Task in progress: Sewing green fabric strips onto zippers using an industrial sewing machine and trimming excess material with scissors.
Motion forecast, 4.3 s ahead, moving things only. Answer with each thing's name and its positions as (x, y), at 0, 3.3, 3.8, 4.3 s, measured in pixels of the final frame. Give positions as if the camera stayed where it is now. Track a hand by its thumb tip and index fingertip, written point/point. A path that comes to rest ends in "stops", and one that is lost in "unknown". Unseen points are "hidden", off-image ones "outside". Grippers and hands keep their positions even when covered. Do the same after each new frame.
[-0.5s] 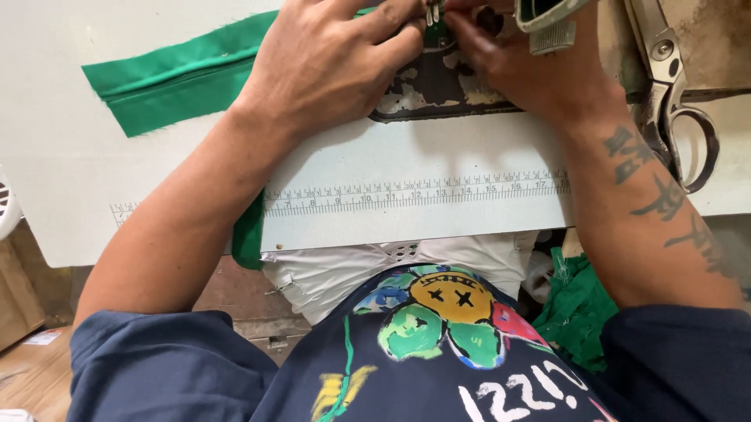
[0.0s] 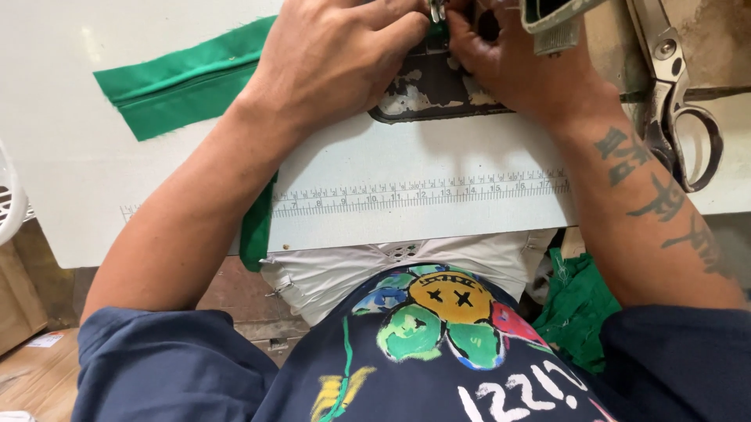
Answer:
green zipper with fabric strip: (211, 80) (336, 65) (335, 147) (333, 142)
large metal scissors: (669, 76) (669, 76) (669, 76) (577, 187)
left hand: (399, 23)/(398, 38) (335, 85)/(336, 66) (331, 184)/(333, 151) (350, 182)/(339, 152)

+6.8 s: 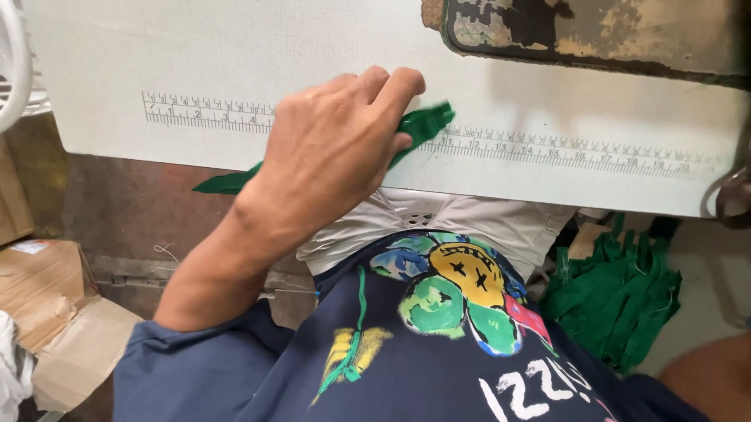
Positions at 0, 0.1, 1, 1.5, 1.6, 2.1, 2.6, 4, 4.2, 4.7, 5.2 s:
green zipper with fabric strip: (413, 129) (419, 132) (469, 160) (476, 166) (482, 166) (478, 175) (468, 180) (512, 197) (539, 206) (558, 215) (555, 222)
left hand: (412, 149)/(406, 96) (418, 139)/(401, 111) (466, 187)/(461, 178) (481, 188)/(467, 199) (481, 192)/(482, 193) (457, 199)/(452, 195) (473, 198)/(473, 173) (544, 246)/(487, 211) (539, 228)/(511, 217) (543, 235)/(521, 238) (530, 240)/(510, 238)

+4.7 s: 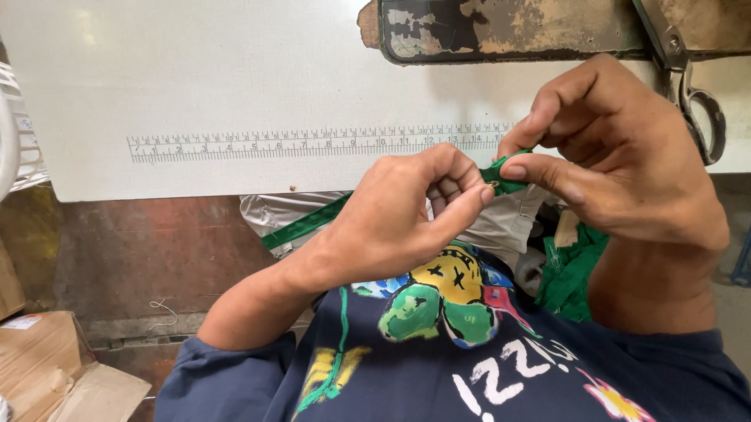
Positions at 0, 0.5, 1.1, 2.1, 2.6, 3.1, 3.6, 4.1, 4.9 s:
green zipper with fabric strip: (498, 176) (497, 183) (458, 162) (454, 166) (469, 187) (471, 100) (454, 109) (440, 99) (400, 76)
left hand: (488, 195)/(472, 202) (479, 202)/(463, 205) (471, 189)/(472, 170) (453, 185)/(465, 172) (456, 187)/(450, 185) (456, 101)/(419, 118) (438, 99)/(440, 87) (432, 108)/(428, 67) (439, 113)/(420, 109)
right hand: (507, 172)/(535, 128) (526, 165)/(539, 118) (494, 149)/(541, 109) (500, 176)/(506, 99) (540, 201)/(534, 151) (516, 133)/(527, 103) (462, 127)/(468, 53) (463, 103)/(456, 90) (441, 138)/(446, 112)

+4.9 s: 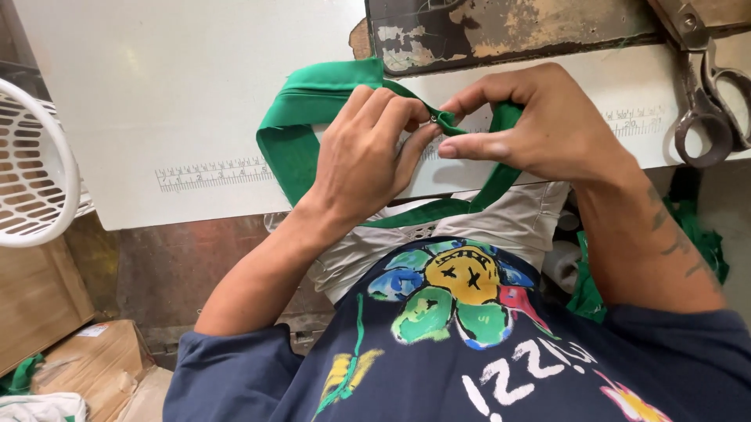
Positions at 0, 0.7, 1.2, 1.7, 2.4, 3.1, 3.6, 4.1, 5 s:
green zipper with fabric strip: (393, 91) (418, 126) (446, 136) (453, 167) (457, 170) (437, 160) (425, 157) (432, 92) (435, 94)
left hand: (435, 124)/(415, 122) (420, 136)/(432, 89) (429, 150)/(441, 139) (429, 159)/(425, 151) (476, 220)/(449, 131) (458, 188)/(432, 142) (431, 116)/(424, 111) (413, 88)/(421, 81) (434, 110)/(423, 100)
right hand: (440, 147)/(444, 121) (442, 138)/(442, 126) (517, 122)/(528, 117) (485, 147)/(463, 145) (463, 149)/(470, 130) (468, 152)/(453, 134) (448, 137)/(457, 105) (440, 125)/(453, 78) (694, 101)/(696, 75)

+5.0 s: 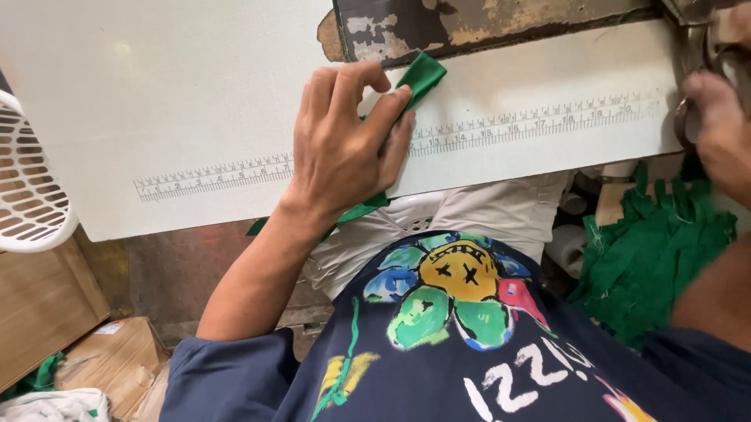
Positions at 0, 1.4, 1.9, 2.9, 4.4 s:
green zipper with fabric strip: (411, 88) (403, 88) (402, 86) (395, 87) (392, 95)
large metal scissors: (702, 41) (575, 211) (575, 215) (554, 173) (616, 127)
left hand: (410, 105)/(399, 95) (411, 100)/(391, 99) (396, 100)/(391, 96) (392, 100)/(392, 93) (390, 113)/(392, 110)
right hand: (701, 79)/(704, 49) (680, 283)/(599, 202) (684, 287)/(596, 204) (616, 267)/(572, 169) (634, 213)/(629, 163)

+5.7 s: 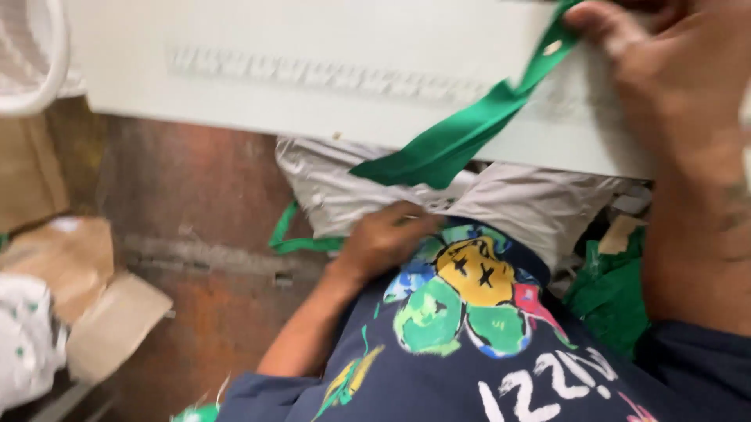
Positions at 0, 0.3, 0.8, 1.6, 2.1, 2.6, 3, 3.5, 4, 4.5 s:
green zipper with fabric strip: (487, 117) (495, 112) (536, 93) (542, 94) (517, 91) (514, 123) (515, 117) (518, 115) (520, 131) (510, 146)
left hand: (424, 231)/(437, 223) (540, 273)/(545, 250) (561, 166)/(562, 121) (477, 172)/(535, 132) (482, 181)/(503, 126) (521, 132)/(531, 84) (536, 142)/(524, 96) (538, 155)/(524, 99) (532, 154)/(518, 103) (523, 103)/(521, 78)
right hand: outside/(640, 50) (554, 18)/(634, 8) (528, 82)/(574, 0) outside outside unknown

